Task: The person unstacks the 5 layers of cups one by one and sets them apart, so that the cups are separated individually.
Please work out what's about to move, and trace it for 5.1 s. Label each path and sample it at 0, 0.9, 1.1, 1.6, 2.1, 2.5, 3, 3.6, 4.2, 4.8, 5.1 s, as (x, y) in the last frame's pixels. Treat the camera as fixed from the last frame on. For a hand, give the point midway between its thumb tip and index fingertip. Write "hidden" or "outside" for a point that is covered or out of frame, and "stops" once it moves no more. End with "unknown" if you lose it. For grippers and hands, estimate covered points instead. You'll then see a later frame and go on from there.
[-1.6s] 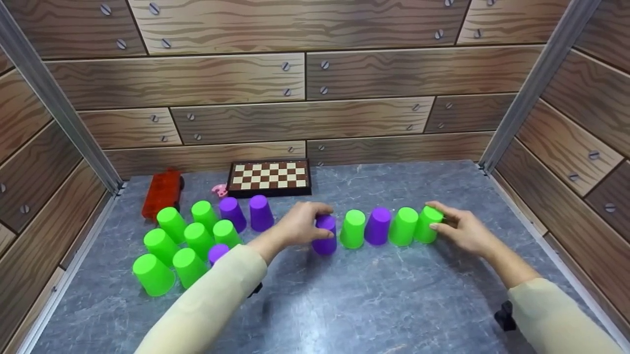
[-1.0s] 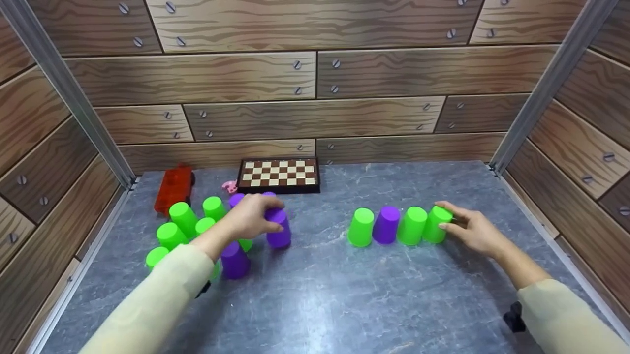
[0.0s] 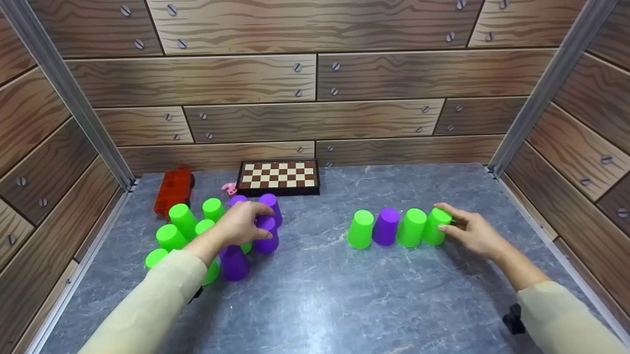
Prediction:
green plastic cup: (360, 229) (360, 229) (361, 229) (343, 236) (285, 246) (268, 255) stops
left hand: (283, 229) (367, 216) (374, 219) (358, 228) (302, 236) (284, 247) (282, 251) (281, 255) (279, 254) (308, 227) (353, 222)

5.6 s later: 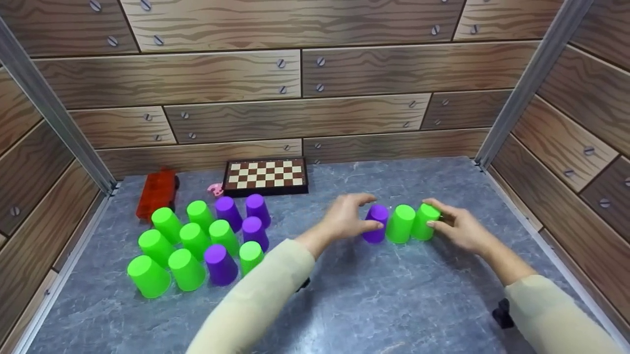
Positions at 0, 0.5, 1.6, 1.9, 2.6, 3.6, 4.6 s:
purple plastic cup: (375, 224) (375, 228) (292, 210) stops
green plastic cup: (400, 224) (400, 224) (400, 224) (400, 224) (400, 224) (400, 224) (377, 232)
left hand: (386, 215) (392, 221) (309, 204) (307, 207) (303, 206) (401, 209) (391, 227)

